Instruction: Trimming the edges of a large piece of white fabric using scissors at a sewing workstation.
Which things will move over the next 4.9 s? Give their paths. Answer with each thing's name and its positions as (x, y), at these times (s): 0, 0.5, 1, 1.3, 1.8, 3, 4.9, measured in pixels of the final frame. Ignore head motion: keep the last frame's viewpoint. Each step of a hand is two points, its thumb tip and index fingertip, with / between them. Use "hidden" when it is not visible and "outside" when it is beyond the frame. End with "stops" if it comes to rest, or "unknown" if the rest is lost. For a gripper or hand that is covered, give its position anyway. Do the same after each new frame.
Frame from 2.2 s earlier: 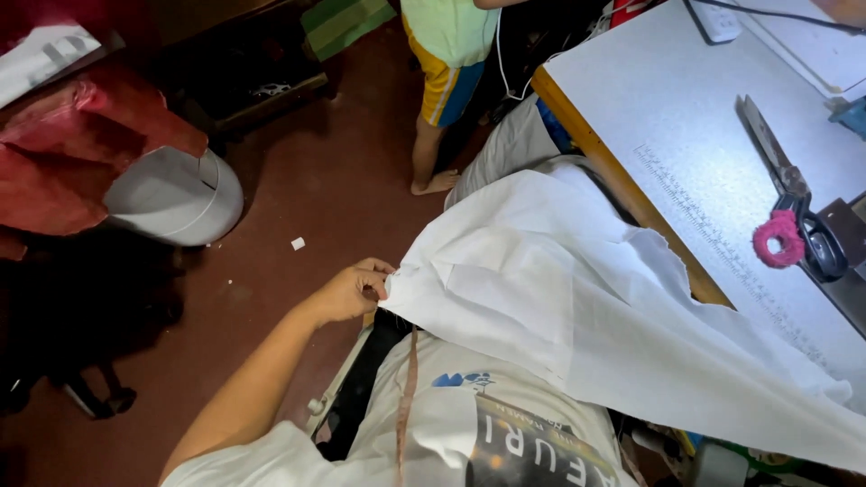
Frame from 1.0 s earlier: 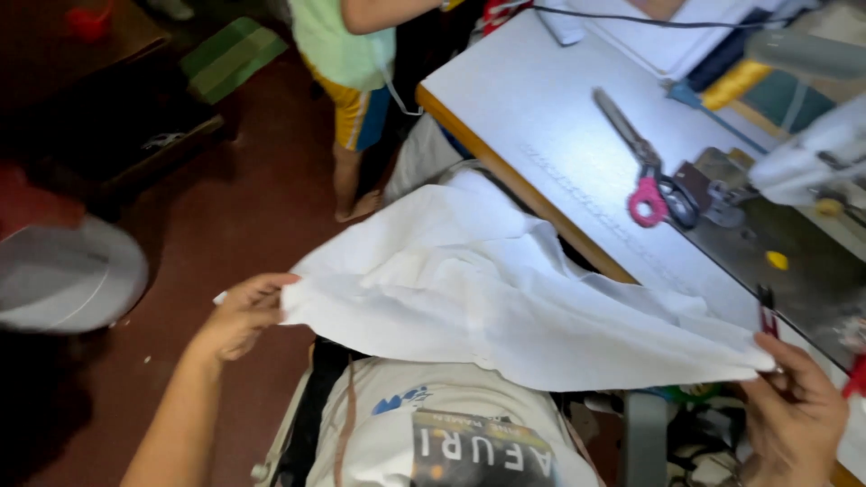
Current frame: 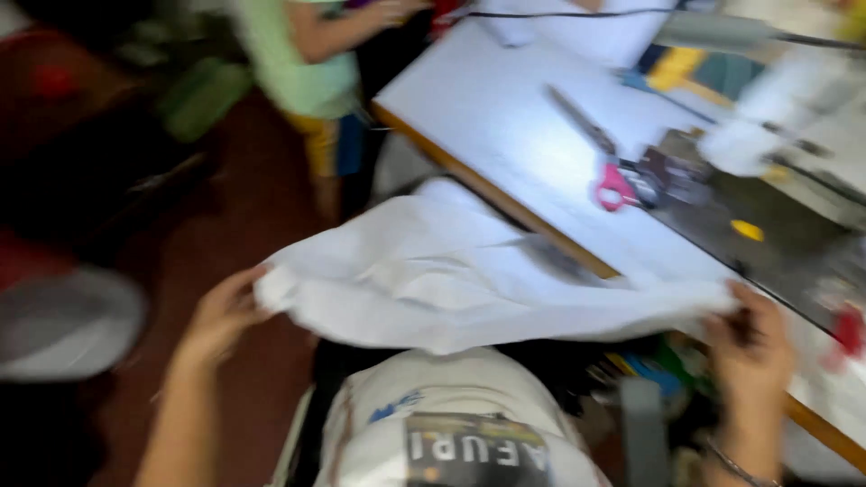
large white fabric: (453, 277) (444, 288) (446, 288) (455, 273) (448, 270) (485, 297) (502, 314)
left hand: (271, 315)/(265, 272) (313, 309)/(310, 266) (271, 309)/(280, 282) (506, 310)/(520, 280) (595, 319)/(598, 300) (438, 267)/(444, 246) (361, 202)/(355, 216)
right hand: (702, 316)/(726, 284) (647, 283)/(657, 255) (643, 302)/(654, 278) (623, 311)/(641, 283) (614, 309)/(627, 281) (683, 391)/(673, 379) unknown

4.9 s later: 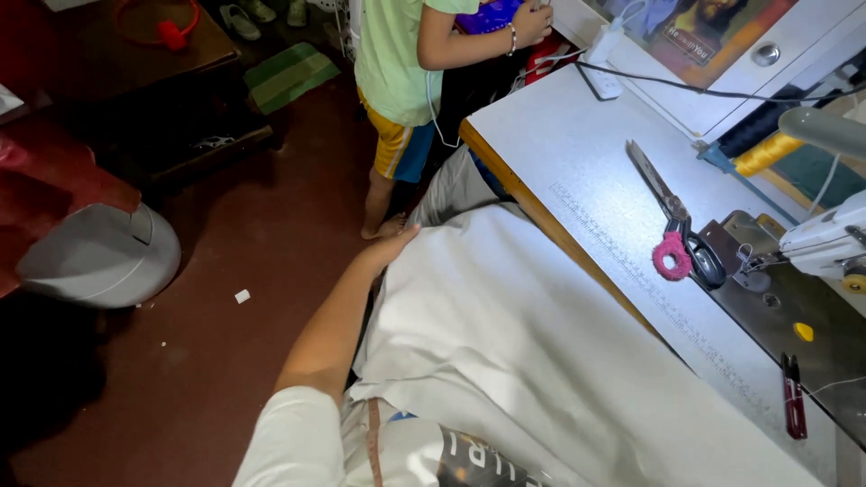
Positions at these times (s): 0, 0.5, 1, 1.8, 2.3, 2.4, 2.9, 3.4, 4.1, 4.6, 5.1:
large white fabric: (528, 352) (531, 346) (494, 369) (489, 285) (582, 144) (582, 183) (585, 186) (604, 177) (616, 199) (590, 213) (604, 191)
left hand: (422, 209)/(409, 221) (387, 269)/(395, 259) (415, 271)/(413, 256) (384, 160)/(392, 157) (569, 76)/outside (584, 145)/(587, 92) (632, 130)/(620, 99) (574, 89)/(577, 76) (447, 152)/(444, 150) (405, 139)/(407, 149) (548, 282)/(558, 269)

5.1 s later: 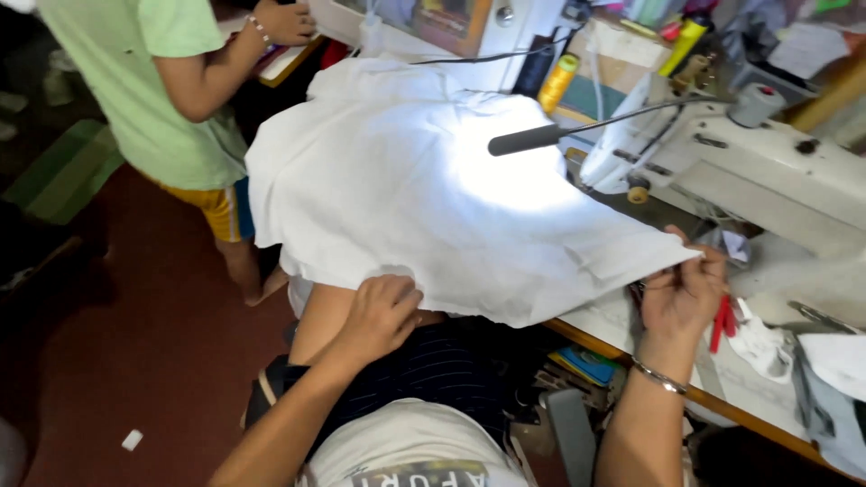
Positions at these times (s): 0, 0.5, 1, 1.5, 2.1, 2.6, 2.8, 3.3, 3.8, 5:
large white fabric: (426, 203) (430, 183) (431, 189) (426, 196) (427, 202) (422, 192) (418, 192) (414, 183) (413, 182) (417, 188)
left hand: (417, 312)/(419, 297) (361, 222)/(361, 225) (345, 274)/(351, 250) (308, 274)/(305, 258) (315, 264)/(319, 252) (280, 174)/(267, 184) (268, 167)/(263, 174) (245, 130)/(242, 123) (239, 118)/(217, 108) (225, 124)/(191, 118)
right hand: (688, 256)/(699, 253) (679, 251)/(677, 253) (678, 255)/(682, 257) (678, 258)/(685, 255) (677, 259)/(681, 256) (678, 256)/(686, 254) (667, 260)/(671, 254) (585, 306)/(580, 301) (555, 327)/(551, 316) (569, 342)/(565, 330)

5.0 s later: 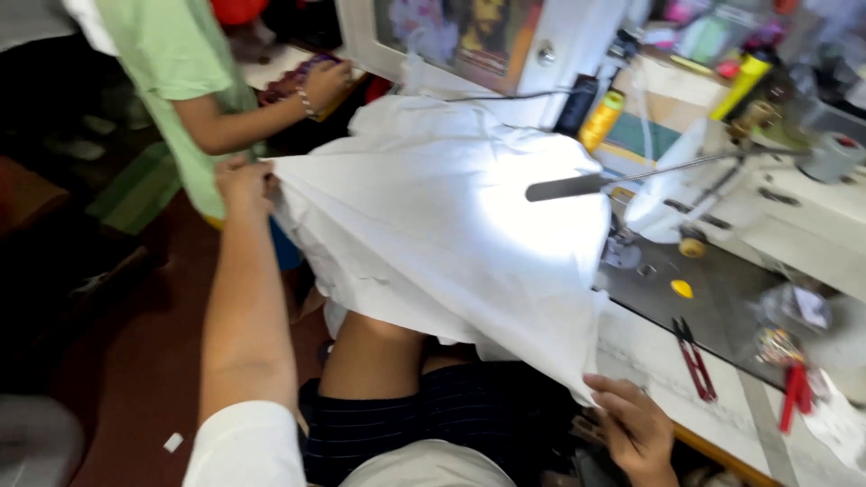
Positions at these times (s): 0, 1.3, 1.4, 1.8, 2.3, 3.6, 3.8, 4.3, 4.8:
large white fabric: (447, 230) (443, 231) (444, 237) (437, 239) (439, 238) (413, 264) (413, 264) (411, 255) (426, 247)
left hand: (272, 160)/(243, 155) (273, 210)/(267, 207) (341, 265)/(335, 277) (531, 383)/(537, 380) (519, 377)/(520, 381) (474, 405)/(483, 382) (483, 406)/(482, 392) (507, 415)/(502, 380) (510, 399)/(510, 386)
right hand: (598, 407)/(594, 394) (579, 406)/(572, 396) (572, 409)/(566, 398) (553, 414)/(547, 406) (540, 421)/(538, 391) (491, 411)/(492, 403) (494, 413)/(498, 407) (497, 433)/(508, 382) (616, 321)/(620, 295)

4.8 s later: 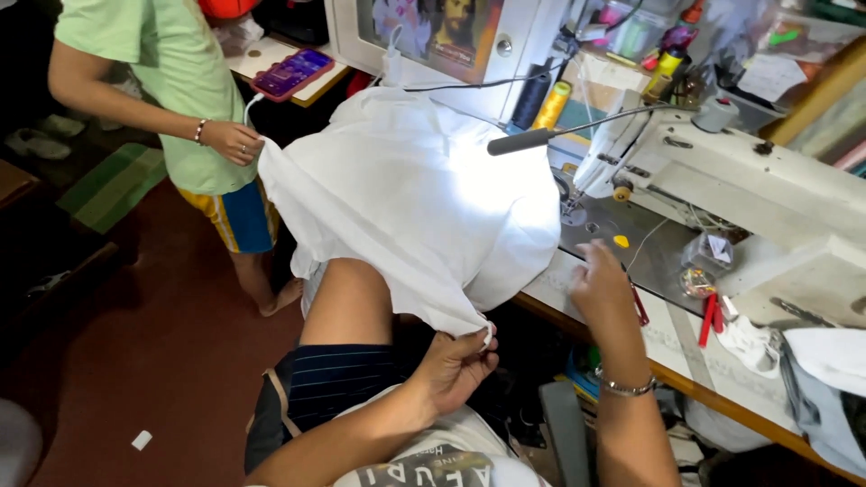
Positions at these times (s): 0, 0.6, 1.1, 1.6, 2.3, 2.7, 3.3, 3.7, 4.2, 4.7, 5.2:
large white fabric: (413, 203) (425, 197) (404, 198) (397, 197) (375, 195) (375, 191) (353, 180) (346, 175) (354, 172) (372, 185) (372, 184)
left hand: (489, 331)/(489, 324) (495, 332)/(484, 317) (474, 314)/(474, 313) (460, 291)/(448, 303) (459, 279)/(445, 295) (438, 260)/(430, 276) (377, 258)/(373, 251) (421, 227)/(409, 201) (429, 234)/(420, 212) (426, 238)/(424, 226) (415, 278)/(399, 274)
right hand: (576, 266)/(578, 247) (597, 293)/(601, 289) (550, 209)/(542, 212) (474, 294)/(466, 259) (470, 281)/(467, 243) (452, 269)/(449, 234) (458, 220)/(448, 205) (446, 212)/(434, 196) (445, 223)/(435, 201) (438, 244)/(437, 212) (446, 248)/(447, 228)

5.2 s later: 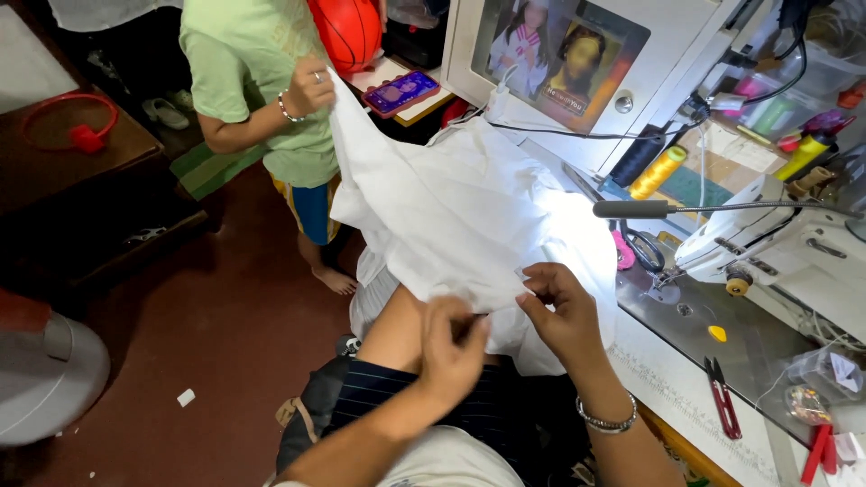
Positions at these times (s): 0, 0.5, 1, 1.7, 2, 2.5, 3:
left hand: (484, 321)/(469, 313) (505, 325)/(519, 315) (514, 329)/(525, 319) (507, 312)/(515, 302) (511, 310)/(510, 304) (505, 319)/(497, 301) (502, 318)/(500, 302)
right hand: (521, 296)/(526, 275) (522, 327)/(528, 314) (524, 343)/(532, 322) (519, 324)/(532, 307) (517, 318)/(523, 305) (623, 252)/(621, 252) (620, 251)/(618, 261)

